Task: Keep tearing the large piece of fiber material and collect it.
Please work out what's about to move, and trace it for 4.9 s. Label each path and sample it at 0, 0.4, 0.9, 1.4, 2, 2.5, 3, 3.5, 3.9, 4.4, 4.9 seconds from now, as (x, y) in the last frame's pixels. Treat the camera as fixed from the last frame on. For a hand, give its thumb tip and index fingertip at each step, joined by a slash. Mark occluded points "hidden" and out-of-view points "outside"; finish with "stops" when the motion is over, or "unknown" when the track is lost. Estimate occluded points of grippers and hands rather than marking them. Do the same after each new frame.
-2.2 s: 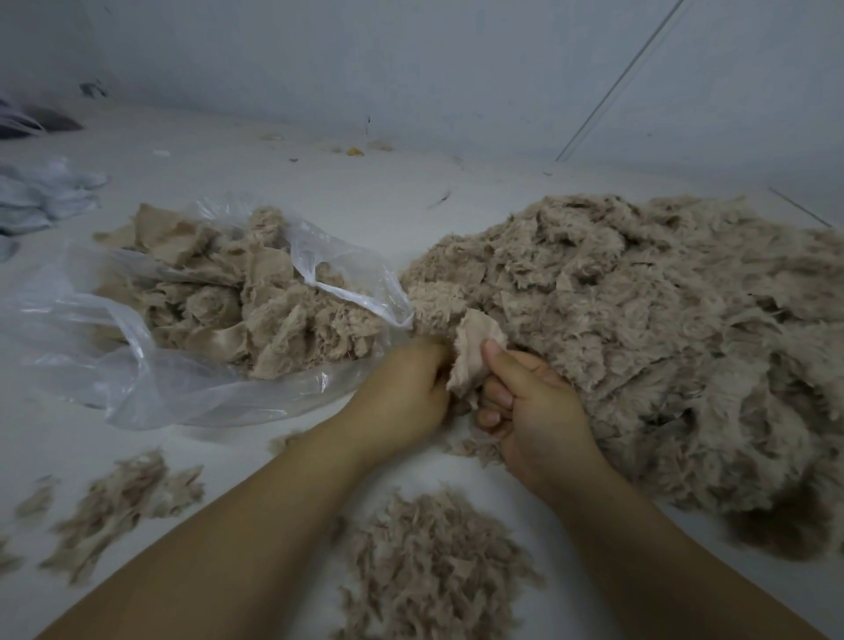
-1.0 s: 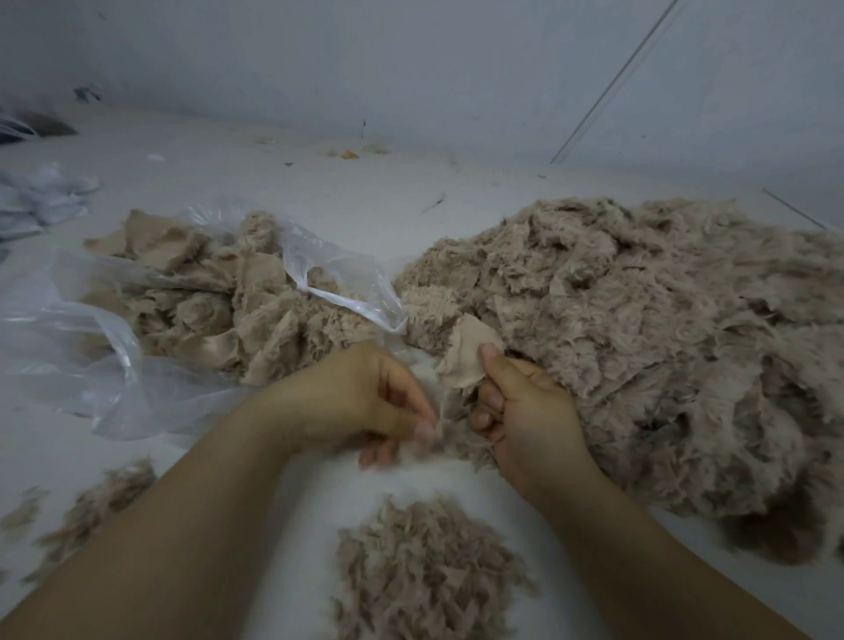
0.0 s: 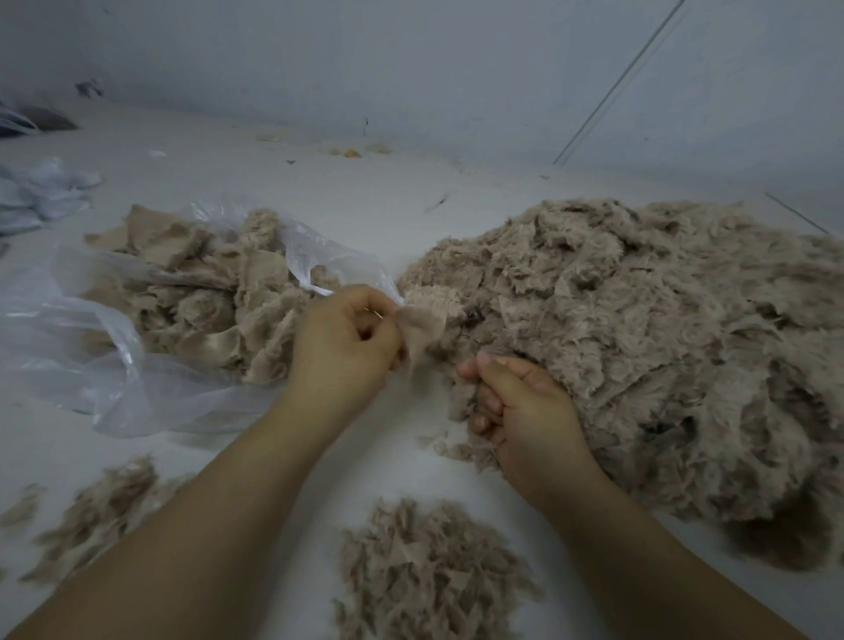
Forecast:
beige fiber piece: hidden hidden hidden (455, 351) (461, 386) (439, 368) (458, 367) (458, 361) (464, 370) (463, 364) (452, 364)
left hand: (387, 326)/(401, 331) (283, 335)/(287, 341) (469, 399)/(463, 385) (439, 347)/(451, 353) (476, 362)/(448, 351) (432, 358)/(461, 350) (456, 358)/(483, 336) (460, 337)/(466, 331) (489, 330)/(483, 323) (458, 317)/(469, 318) (419, 351)/(436, 367)
right hand: (478, 353)/(461, 374) (477, 354)/(458, 374) (486, 349)/(476, 378) (465, 362)/(466, 338) (462, 360)/(445, 346) (472, 360)/(462, 343) (472, 355)/(465, 359) (463, 359)/(456, 373) (462, 368)/(477, 388) (467, 365)/(479, 388) (469, 366)/(462, 382)

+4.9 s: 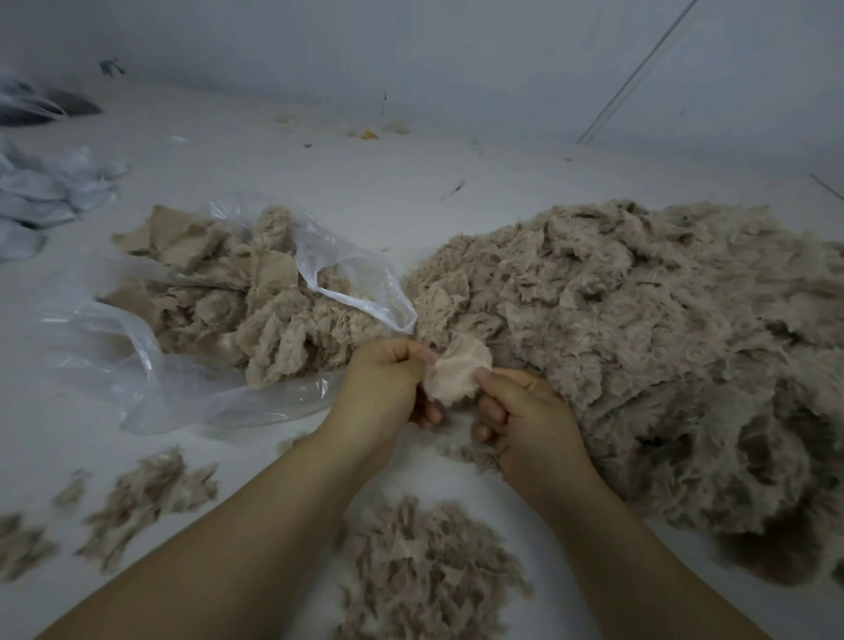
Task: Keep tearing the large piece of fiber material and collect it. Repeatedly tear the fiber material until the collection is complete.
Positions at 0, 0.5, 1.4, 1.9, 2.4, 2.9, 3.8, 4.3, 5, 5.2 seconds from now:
clear plastic bag of fiber pieces: (224, 315) (224, 315) (224, 315) (232, 309) (235, 304) (241, 309) stops
beige fiber piece: hidden hidden hidden hidden hidden hidden (463, 390) (475, 388) (485, 378) (479, 380)
left hand: (425, 355)/(440, 372) (431, 347)/(443, 379) (290, 330)/(302, 321) (381, 290)/(370, 226) (445, 236)/(434, 178) (478, 337)/(448, 351) (457, 340)/(478, 316) (432, 342)/(454, 317) (478, 366)/(492, 380) (468, 397)/(478, 382)
right hand: (473, 371)/(465, 387) (473, 370)/(479, 395) (474, 376)/(458, 385) (475, 376)/(458, 386) (474, 376)/(457, 386) (472, 376)/(465, 387) (469, 369)/(466, 390) (487, 371)/(504, 400) (491, 368)/(482, 387) (492, 368)/(478, 380)

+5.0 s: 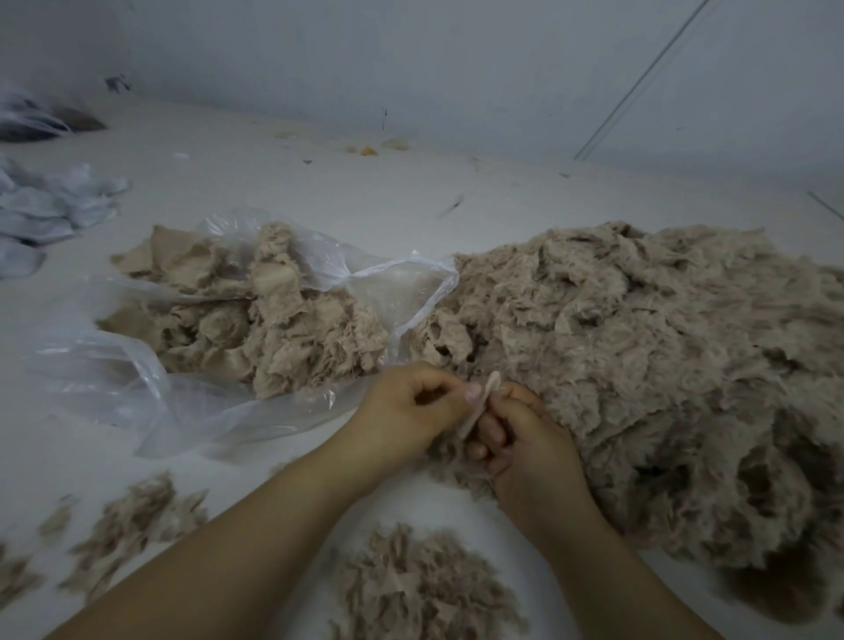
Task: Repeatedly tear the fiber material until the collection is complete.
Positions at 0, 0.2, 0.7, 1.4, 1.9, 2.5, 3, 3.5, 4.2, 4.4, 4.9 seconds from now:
beige fiber piece: (480, 402) (474, 405) (473, 394) (472, 399) (457, 386) (457, 396) (459, 395) (451, 398) (346, 316) (342, 326) (342, 326)
left hand: (473, 391)/(487, 406) (464, 422)/(473, 406) (447, 402)/(451, 419) (464, 397)/(456, 415) (455, 380)/(463, 393) (448, 431)/(442, 432) (413, 507)/(407, 521) (438, 366)/(437, 395) (316, 318)/(312, 308) (389, 371)/(383, 372) (446, 392)/(449, 405)
right hand: (486, 391)/(477, 412) (488, 392)/(473, 404) (467, 393)/(457, 401) (462, 397)/(447, 394) (467, 394)/(448, 405) (467, 397)/(458, 414) (466, 390)/(466, 414) (458, 399)/(447, 412) (458, 400)/(449, 404) (459, 400)/(448, 405) (454, 398)/(445, 383)

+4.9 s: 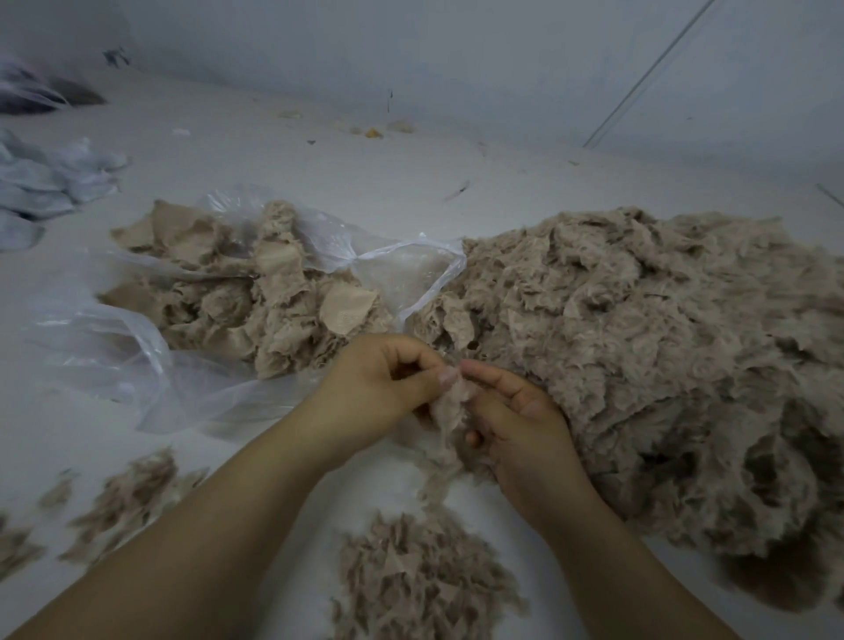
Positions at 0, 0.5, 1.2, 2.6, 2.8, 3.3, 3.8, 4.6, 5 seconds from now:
beige fiber piece: (451, 406) (444, 391) (448, 385) (447, 393) (467, 387) (460, 386) (450, 399) (457, 391) (450, 367)
left hand: (451, 375)/(455, 388) (414, 394)/(437, 361) (411, 377)/(418, 388) (402, 416)/(391, 426) (373, 423)/(368, 431) (464, 420)/(431, 403) (423, 361)/(419, 378) (398, 367)/(398, 387) (425, 357)/(423, 357)
right hand: (460, 381)/(450, 367) (457, 388)/(459, 403) (460, 383)/(452, 405) (463, 387)/(462, 418) (471, 382)/(481, 422) (463, 385)/(475, 422) (462, 391)/(483, 425) (469, 383)/(483, 417) (468, 382)/(462, 404)

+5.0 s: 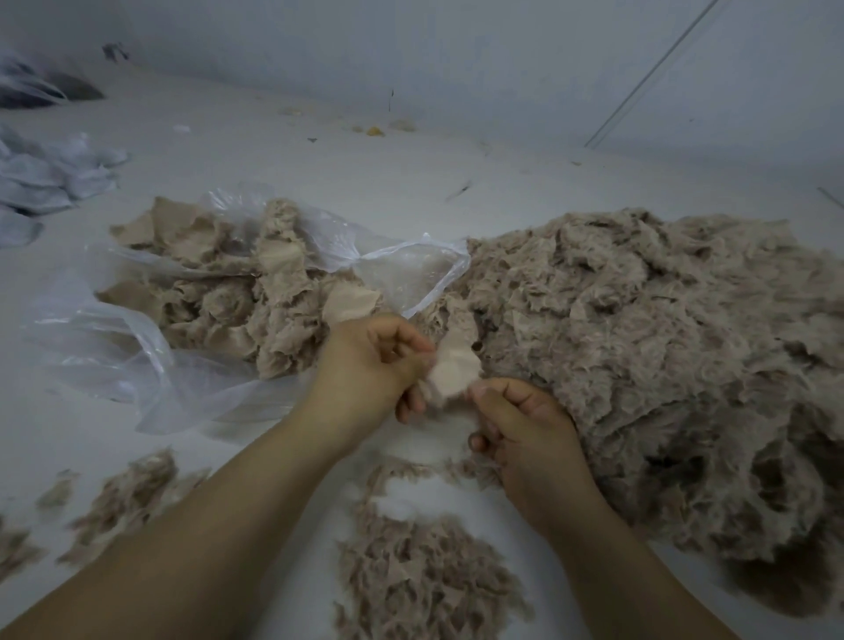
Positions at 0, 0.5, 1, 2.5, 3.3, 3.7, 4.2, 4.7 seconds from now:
beige fiber piece: (454, 369) (399, 336) (346, 303) stops
beige fiber piece: hidden hidden hidden (474, 381) (480, 393) (484, 395) (480, 396) (454, 402)
left hand: (428, 358)/(426, 359) (347, 333)/(349, 326) (434, 416)/(438, 412) (427, 357)/(433, 353) (421, 343)/(435, 342) (448, 396)/(462, 393) (463, 348)/(467, 360) (443, 358)/(443, 388)
right hand: (471, 384)/(466, 407) (474, 384)/(460, 399) (478, 380)/(465, 395) (477, 390)/(506, 421) (490, 407)/(516, 428) (482, 396)/(486, 410) (483, 400)/(473, 401) (483, 380)/(473, 396)

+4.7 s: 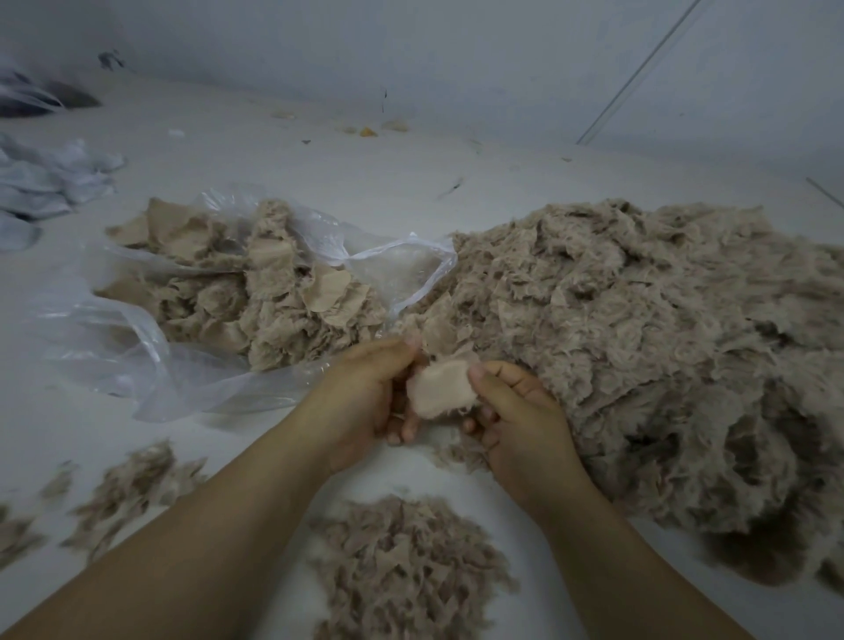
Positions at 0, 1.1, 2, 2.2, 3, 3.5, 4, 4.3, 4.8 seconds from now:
beige fiber piece: (442, 388) (305, 320) stops
beige fiber piece: hidden hidden (456, 392) (459, 388) (462, 366) (458, 364) (453, 384) (459, 377) (457, 371)
left hand: (430, 345)/(430, 374) (427, 373)/(424, 385) (444, 339)/(453, 324) (446, 336)/(455, 321) (442, 369)/(446, 374) (430, 388)/(428, 379) (437, 348)/(441, 366) (444, 341)/(442, 380) (429, 494)/(419, 482)
right hand: (470, 367)/(461, 383) (459, 376)/(441, 372) (462, 379)/(475, 393) (464, 379)/(459, 384) (460, 371)/(445, 375) (471, 378)/(488, 403) (482, 358)/(474, 391) (464, 369)/(449, 374) (464, 372)/(467, 398)

